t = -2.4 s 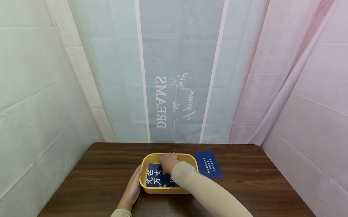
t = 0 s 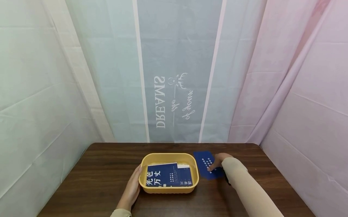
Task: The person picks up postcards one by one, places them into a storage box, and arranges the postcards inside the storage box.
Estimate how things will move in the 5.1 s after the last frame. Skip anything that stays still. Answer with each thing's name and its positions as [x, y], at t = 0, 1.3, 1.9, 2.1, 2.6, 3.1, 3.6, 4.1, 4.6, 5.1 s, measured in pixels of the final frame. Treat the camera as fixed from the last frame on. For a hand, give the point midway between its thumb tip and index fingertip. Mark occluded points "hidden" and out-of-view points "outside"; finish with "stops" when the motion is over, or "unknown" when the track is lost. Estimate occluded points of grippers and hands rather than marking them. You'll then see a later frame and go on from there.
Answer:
blue postcard with three lines of small text: [209, 165] [215, 163] [215, 165] [210, 158] [192, 153] [176, 165] [177, 173] stops
right hand: [216, 166] [226, 165] [223, 163] [215, 154] [196, 147] [180, 157] [178, 167] stops

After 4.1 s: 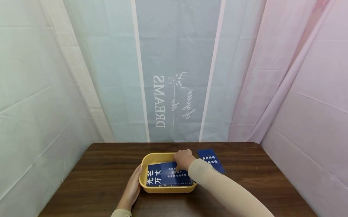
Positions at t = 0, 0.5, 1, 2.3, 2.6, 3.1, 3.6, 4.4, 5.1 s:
blue postcard with two lines of text: [211, 162] [211, 162] [211, 162] [211, 162] [211, 162] [210, 165] [212, 165] [212, 160] [208, 148]
right hand: [178, 169] [180, 169] [179, 169] [194, 152] [208, 157] [218, 162] [219, 163] [220, 156] [217, 139]

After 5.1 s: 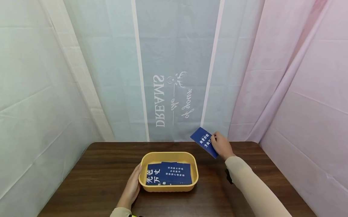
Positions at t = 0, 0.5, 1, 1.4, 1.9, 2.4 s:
blue postcard with two lines of text: [206, 142] [194, 142] [172, 164] [169, 171] [168, 172] hidden
right hand: [216, 138] [202, 136] [175, 156] [172, 165] [170, 168] unknown

